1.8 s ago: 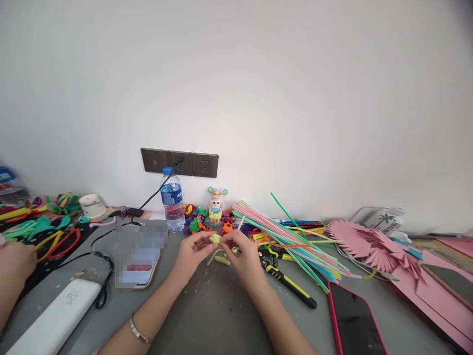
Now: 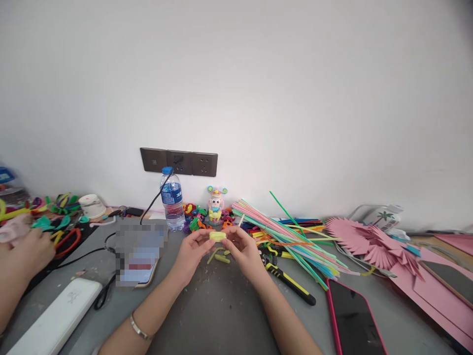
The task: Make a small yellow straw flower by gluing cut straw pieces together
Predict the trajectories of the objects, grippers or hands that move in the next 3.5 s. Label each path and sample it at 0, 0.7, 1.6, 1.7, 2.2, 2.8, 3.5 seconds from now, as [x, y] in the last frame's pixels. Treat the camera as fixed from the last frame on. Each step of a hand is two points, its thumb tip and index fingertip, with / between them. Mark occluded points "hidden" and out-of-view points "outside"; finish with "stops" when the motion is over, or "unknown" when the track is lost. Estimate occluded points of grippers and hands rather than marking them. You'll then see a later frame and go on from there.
left hand: [215, 239]/[214, 232] [215, 240]/[213, 234] [210, 236]/[207, 231] [211, 237]/[209, 233] [210, 236]/[207, 233] [207, 233]/[203, 229] [212, 236]/[209, 230]
right hand: [222, 238]/[222, 236] [224, 239]/[224, 235] [210, 255]/[210, 243] [210, 255]/[211, 242] [215, 247]/[219, 233] [242, 225]/[245, 222] [231, 234]/[227, 226]

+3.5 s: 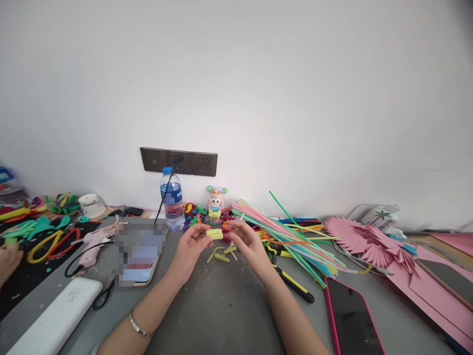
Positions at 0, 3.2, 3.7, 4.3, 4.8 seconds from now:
yellow straw flower bundle: [214, 234] hidden hidden [206, 226] [205, 225]
pink hot glue gun: [94, 244] [81, 225] [135, 234] [228, 244] [231, 248]
right hand: [231, 233]/[227, 225] [79, 246]/[86, 232] [146, 257]/[155, 242] [227, 262]/[219, 258] [223, 256]/[226, 263]

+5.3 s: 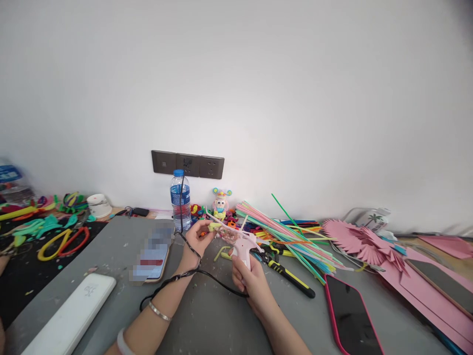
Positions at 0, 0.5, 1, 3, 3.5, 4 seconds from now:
pink hot glue gun: [243, 244] [244, 243] [244, 244] [102, 217] [108, 243] [111, 246]
right hand: [233, 253]/[229, 256] [233, 252]/[234, 260] [234, 252]/[238, 263] [101, 248]/[122, 213] [107, 251]/[118, 231] [202, 253]/[192, 253]

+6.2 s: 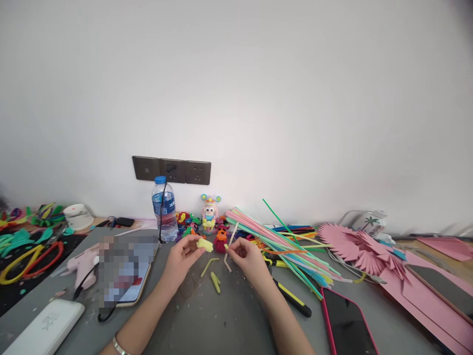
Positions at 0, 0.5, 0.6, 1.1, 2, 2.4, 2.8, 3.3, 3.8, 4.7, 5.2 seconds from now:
yellow straw flower bundle: [205, 245] [210, 251] [211, 252] [211, 254] [211, 254] [209, 252] [212, 256] [211, 256] [211, 252] [211, 258] [210, 249]
short yellow straw piece: [226, 247] [223, 248] [221, 248] [215, 255] hidden hidden hidden hidden hidden hidden hidden
left hand: [205, 248]/[202, 241] [210, 254]/[208, 246] [211, 256]/[209, 247] [212, 257]/[211, 249] [212, 259]/[211, 249] [211, 257]/[207, 247] [213, 258]/[210, 250] [212, 258]/[209, 251] [210, 254]/[207, 247] [209, 256]/[207, 256] [208, 256]/[209, 251]
right hand: [226, 249]/[230, 253] [220, 250]/[223, 251] [219, 251]/[221, 251] [217, 253]/[218, 255] [217, 252]/[217, 258] [215, 253]/[217, 257] [216, 254]/[217, 245] [215, 254]/[214, 252] [214, 254]/[213, 251] [212, 258]/[216, 261] [210, 254]/[215, 253]

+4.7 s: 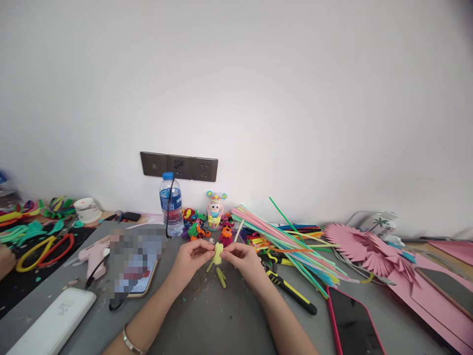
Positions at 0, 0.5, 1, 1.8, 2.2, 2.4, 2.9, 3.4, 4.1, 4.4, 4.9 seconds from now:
yellow straw flower bundle: [218, 253] [217, 245] [214, 242] [217, 247] [219, 250] [219, 251] [218, 248] [212, 242] [224, 272] [226, 276] [226, 276]
short yellow straw piece: [221, 277] [221, 277] [221, 277] [221, 277] [221, 277] [221, 277] [221, 277] [221, 278] [235, 245] [222, 249] [219, 251]
left hand: [215, 251]/[213, 251] [215, 251]/[216, 247] [211, 248]/[215, 240] [214, 249]/[216, 245] [216, 255]/[216, 251] [216, 255]/[217, 252] [216, 255]/[214, 250] [213, 247]/[212, 237] [225, 278]/[227, 269] [219, 258]/[219, 254] [215, 251]/[216, 254]
right hand: [219, 253]/[222, 256] [217, 249]/[221, 249] [220, 248]/[218, 247] [221, 249]/[221, 245] [218, 258]/[223, 253] [218, 261]/[226, 255] [218, 254]/[223, 254] [220, 272]/[224, 271] [237, 238]/[236, 237] [225, 246]/[228, 246] [219, 248]/[220, 253]

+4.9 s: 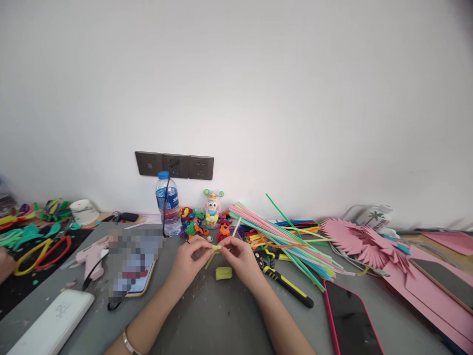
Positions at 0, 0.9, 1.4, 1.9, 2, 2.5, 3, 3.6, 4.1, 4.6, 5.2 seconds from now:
right hand: [216, 246]/[218, 250] [223, 240]/[225, 244] [221, 241]/[223, 248] [222, 243]/[224, 249] [223, 243]/[225, 249] [220, 246]/[220, 249] [216, 248]/[215, 244] [216, 248]/[216, 250] [218, 244]/[217, 250] stops

